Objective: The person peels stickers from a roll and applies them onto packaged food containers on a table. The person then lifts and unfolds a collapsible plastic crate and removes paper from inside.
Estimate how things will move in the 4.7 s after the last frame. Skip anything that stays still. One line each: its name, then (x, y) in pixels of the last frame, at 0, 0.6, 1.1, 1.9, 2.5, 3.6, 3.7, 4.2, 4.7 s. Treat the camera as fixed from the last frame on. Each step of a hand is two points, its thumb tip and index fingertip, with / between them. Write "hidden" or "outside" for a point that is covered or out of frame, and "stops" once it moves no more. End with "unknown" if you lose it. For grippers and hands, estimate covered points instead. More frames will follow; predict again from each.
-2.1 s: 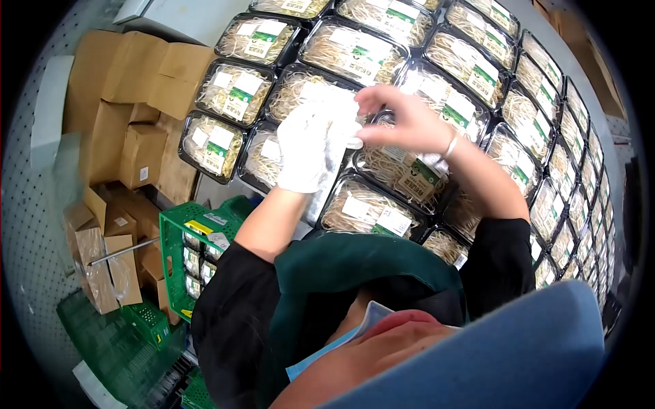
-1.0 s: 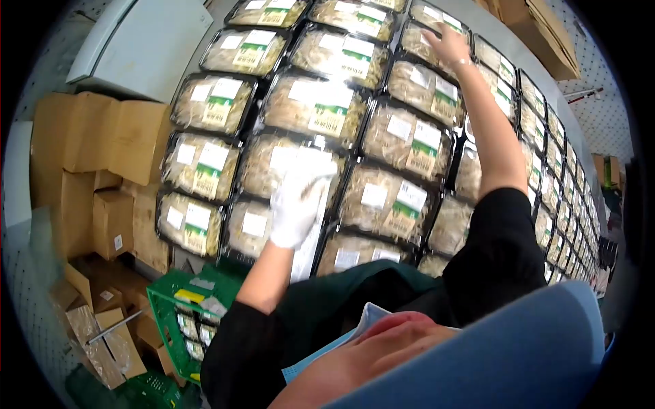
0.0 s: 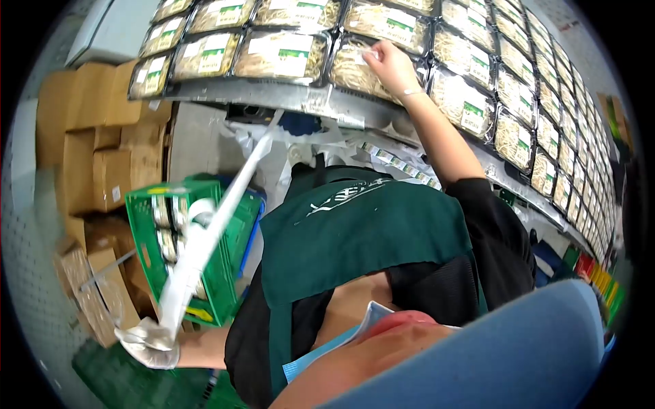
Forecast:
white sticker strip: (200, 256) (285, 316) (335, 234) (356, 99) (361, 76) (382, 27) (374, 39) (360, 28) (364, 31)
left hand: (134, 335)/(118, 330) (239, 303)/(226, 278) (329, 221)/(328, 214) (348, 79)/(343, 78) (357, 52)/(359, 47) (374, 5)/(376, 8) (367, 15)/(370, 16) (349, 7)/(347, 9) (368, 15)/(369, 13)
right hand: (364, 56)/(373, 52) (349, 230)/(339, 209) (349, 229)/(349, 220) (373, 84)/(362, 63) outside outside outside outside outside

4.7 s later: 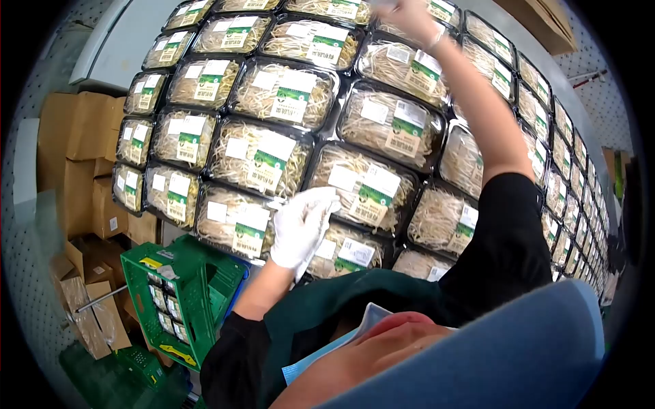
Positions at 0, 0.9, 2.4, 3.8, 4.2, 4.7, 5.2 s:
white sticker strip: (317, 235) (338, 280) (470, 256) (463, 224) (461, 237) (456, 278) (437, 275)
left hand: (328, 205)/(332, 195) (346, 253)/(348, 226) (484, 231)/(476, 198) (466, 211)/(472, 205) (467, 213)/(473, 208) (462, 239)/(463, 222) (443, 256)/(449, 237)
right hand: (379, 4)/outside (360, 267)/(359, 251) (487, 233)/(483, 211) (539, 68)/(541, 68) (524, 76)/(532, 72) (471, 243)/(476, 234) (490, 53)/(500, 45)

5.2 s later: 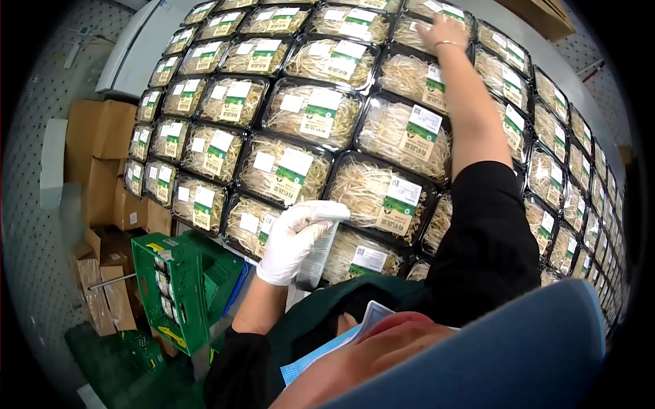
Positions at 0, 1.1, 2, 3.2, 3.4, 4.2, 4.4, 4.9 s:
white sticker strip: (318, 245) (342, 277) (312, 303) (322, 330) (301, 332) (334, 324) (331, 329) (300, 337)
left hand: (327, 226)/(334, 206) (346, 263)/(346, 233) (301, 292)/(308, 282) (318, 317)/(318, 313) (296, 322)/(302, 313) (340, 319)/(347, 309) (336, 325)/(344, 316) (295, 330)/(302, 311)
right hand: (425, 24)/(437, 14) (507, 71)/(520, 64) (419, 66)/(435, 59) (335, 315)/(330, 305) (382, 119)/(396, 113) (477, 161)/(482, 155) (488, 163)/(499, 152) (321, 294)/(322, 272)

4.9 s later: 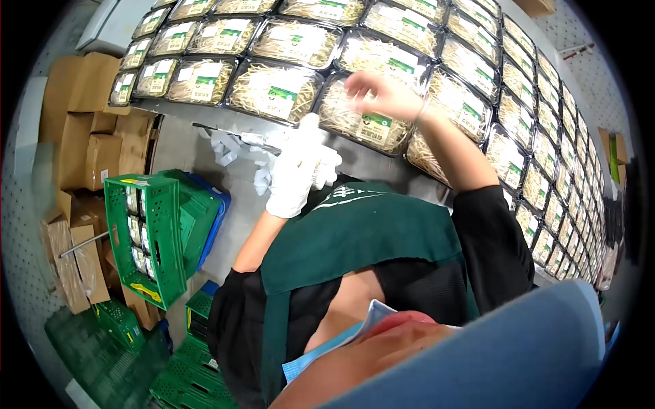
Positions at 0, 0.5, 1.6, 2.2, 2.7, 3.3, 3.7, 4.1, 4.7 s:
white sticker strip: (322, 169) (316, 157) (325, 173) (337, 172) (309, 209) (205, 281) (309, 324) (410, 346) (368, 266)
left hand: (320, 151)/(325, 134) (313, 160)/(319, 146) (323, 167)/(329, 162) (339, 176)/(346, 167) (312, 216)/(318, 213) (182, 296)/(183, 287) (329, 381)/(333, 371) (431, 402)/(437, 392) (394, 262)/(394, 249)
right hand: (349, 107)/(347, 91) (370, 47)/(376, 38) (341, 164)/(339, 149) (346, 180)/(349, 167) (451, 138)/(461, 126) (316, 140)/(335, 106) (317, 303)/(312, 297) (416, 337)/(417, 331) (443, 329)/(447, 321)

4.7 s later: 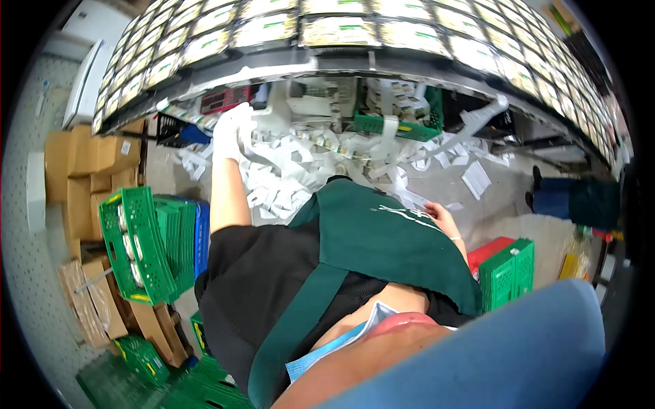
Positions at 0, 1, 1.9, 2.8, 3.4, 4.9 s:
white sticker strip: (261, 151) (244, 102) (243, 106) (243, 106) (243, 106) hidden
white sticker strip: (475, 121) (482, 122) (456, 129) (356, 278) (357, 166) (324, 54)
left hand: (245, 109)/(248, 105) (217, 97)/(203, 105) (476, 121)/(473, 117) (203, 370)/(180, 348) (411, 145)/(380, 115) (315, 18)/(318, 17)
right hand: (422, 215)/(424, 206) (504, 104)/(504, 112) (491, 120)/(487, 108) (432, 408)/(417, 403) (415, 141)/(402, 119) outside

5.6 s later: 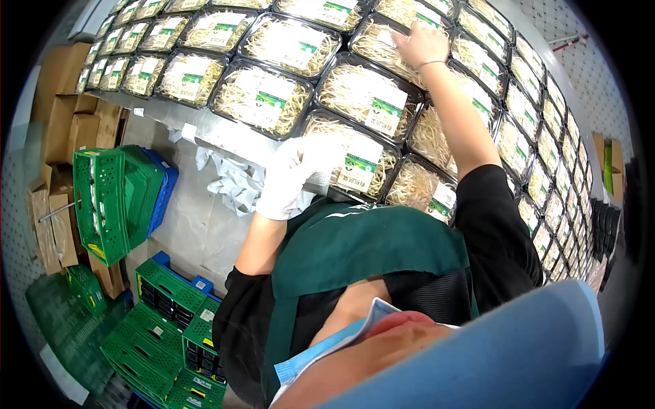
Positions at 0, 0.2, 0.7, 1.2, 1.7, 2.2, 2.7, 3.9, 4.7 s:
white sticker strip: (320, 172) (326, 161) (323, 156) (334, 139) (317, 92) (353, 82) (369, 69) (376, 83) (394, 173)
left hand: (322, 152)/(328, 142) (317, 136)/(323, 130) (320, 139)/(322, 128) (323, 107)/(331, 102) (318, 68)/(315, 56) (372, 40)/(374, 38) (373, 56)/(378, 52) (376, 66)/(381, 59) (401, 144)/(406, 129)
right hand: (396, 34)/(416, 30) (352, 104)/(351, 92) (404, 6)/(413, 2) (354, 79)/(352, 66) outside outside outside (476, 4)/(484, 2) (409, 151)/(411, 140)

